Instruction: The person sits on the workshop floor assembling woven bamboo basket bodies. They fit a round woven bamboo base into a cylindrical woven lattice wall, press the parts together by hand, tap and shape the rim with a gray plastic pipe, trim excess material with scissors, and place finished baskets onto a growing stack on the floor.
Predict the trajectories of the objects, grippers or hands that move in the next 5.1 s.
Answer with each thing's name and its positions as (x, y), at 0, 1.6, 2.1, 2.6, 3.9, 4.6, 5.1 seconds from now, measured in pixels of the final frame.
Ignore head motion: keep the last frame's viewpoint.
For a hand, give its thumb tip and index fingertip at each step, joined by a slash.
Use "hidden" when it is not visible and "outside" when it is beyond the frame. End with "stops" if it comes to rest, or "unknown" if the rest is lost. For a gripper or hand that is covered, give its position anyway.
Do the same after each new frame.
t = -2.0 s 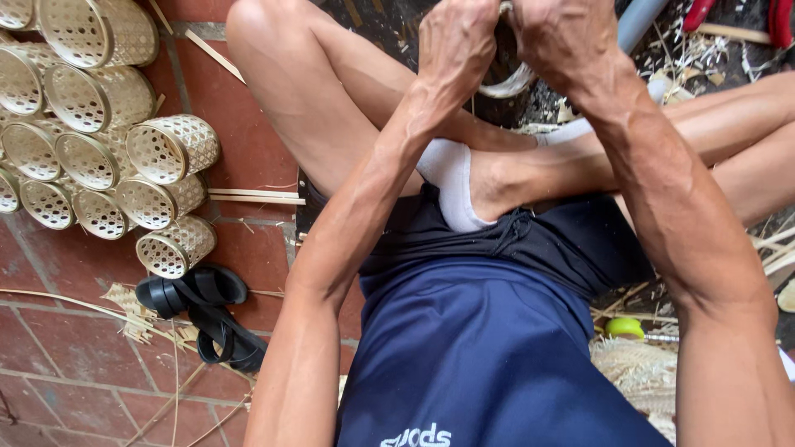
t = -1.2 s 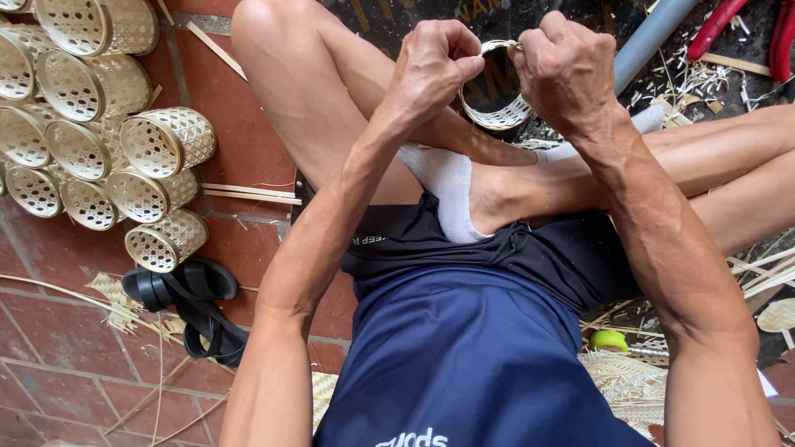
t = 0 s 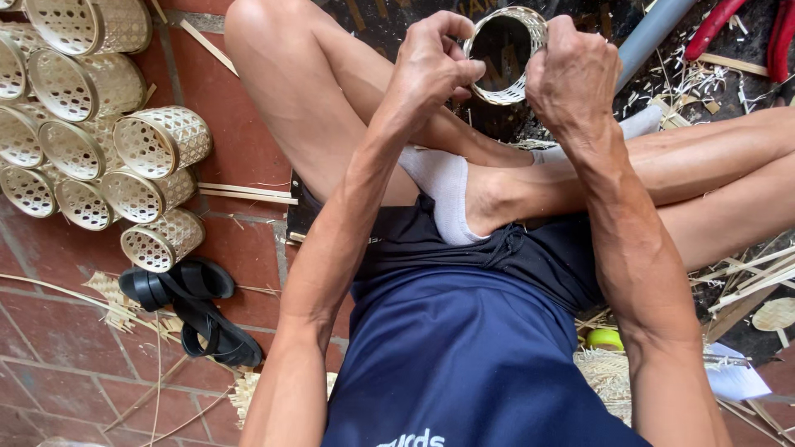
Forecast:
woven bamboo lattice cylinder: (506, 56) (499, 39) (508, 15) outside (515, 196) (503, 225) (496, 218)
left hand: (480, 69)/(473, 39) (471, 56)/(465, 11) (481, 7)/outside (477, 57)/(472, 50) (466, 256)/(494, 245) (483, 173)/(492, 158) (473, 178)/(473, 158)
right hand: (552, 49)/(558, 55) (540, 28)/(525, 6) unknown

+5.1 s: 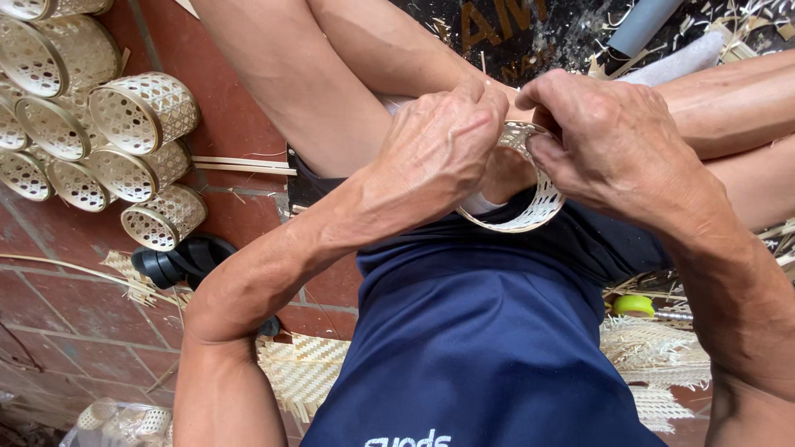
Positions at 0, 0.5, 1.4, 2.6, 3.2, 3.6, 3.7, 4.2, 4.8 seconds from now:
woven bamboo lattice cylinder: (512, 180) (550, 203) (527, 11) outside stops
left hand: (486, 135)/(486, 111) (526, 134)/(525, 123) outside (457, 13)/(450, 2) outside outside outside outside outside
right hand: (531, 137)/(529, 111) (567, 140)/(584, 132) outside outside outside (771, 5)/outside (770, 14)/(792, 0) (787, 17)/outside outside

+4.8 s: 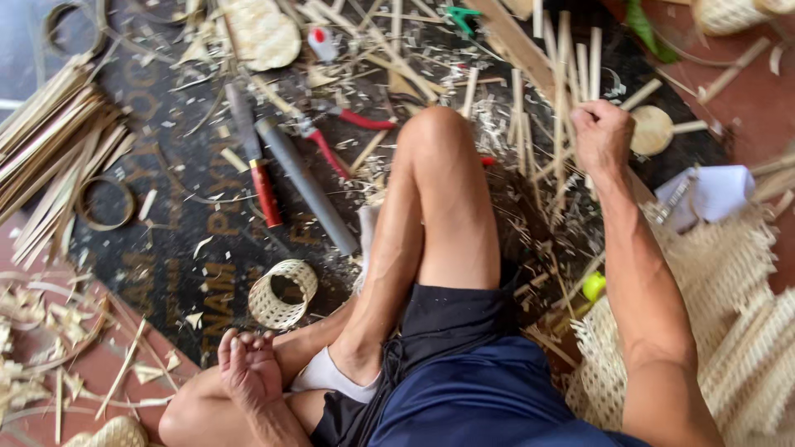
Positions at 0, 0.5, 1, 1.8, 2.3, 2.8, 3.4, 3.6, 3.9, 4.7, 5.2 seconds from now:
long thin bamboo strip: hidden hidden hidden hidden (248, 147) (144, 431) (107, 427) (73, 436) outside (44, 438) (58, 440)
knife with red handle: (253, 158) (253, 158) (253, 158) (253, 158) (253, 158) (253, 158) (253, 158) (253, 158) (272, 146) (319, 403) (320, 412)
left hand: (231, 352)/(224, 338) (265, 336)/(260, 326) (265, 336)/(259, 324) (269, 343)/(258, 327) (252, 366)/(234, 356) (321, 367)/(322, 340) (234, 399)/(225, 376) (228, 390)/(213, 366) (186, 415)/(159, 404) (251, 426)/(251, 391) (254, 434)/(248, 402)
right hand: (581, 113)/(578, 108) (528, 31)/(519, 33) outside outside (289, 321)/(293, 319) (496, 205)/(481, 196) (514, 160)/(509, 157) (353, 148)/(348, 142) (259, 163)/(265, 140) (365, 393)/(329, 323) (372, 416)/(333, 364)

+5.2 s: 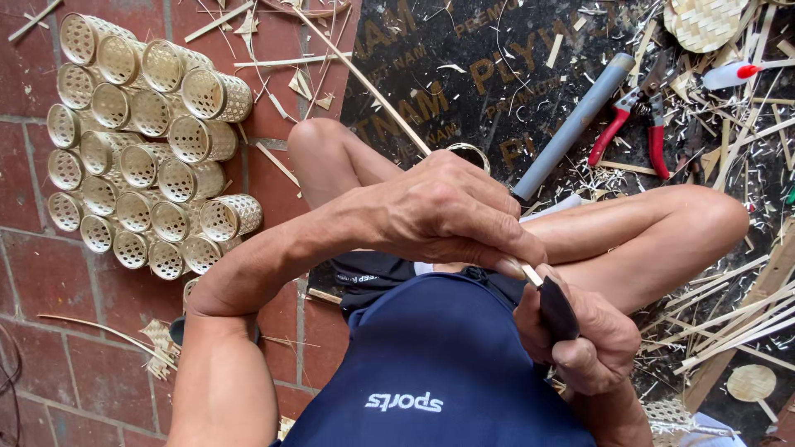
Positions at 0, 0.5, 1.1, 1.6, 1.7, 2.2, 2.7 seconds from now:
long thin bamboo strip: (391, 114) (399, 125) (395, 129) (377, 132) (364, 119) (388, 101) (465, 110)
knife with red handle: (556, 317) (547, 321) (544, 334) (540, 334) (537, 317) (563, 323) (748, 300)
left hand: (510, 277)/(539, 260) (501, 284)/(522, 270) (505, 300)/(520, 279) (489, 288)/(491, 270) (487, 287)/(491, 268) (523, 293)/(520, 277) (600, 204)/(609, 182)
right hand: (567, 352)/(533, 282) (553, 355)/(528, 278) (550, 370)/(527, 289) (549, 366)/(516, 291) (548, 362)/(515, 286) (567, 365)/(533, 310) (703, 305)/(742, 252)

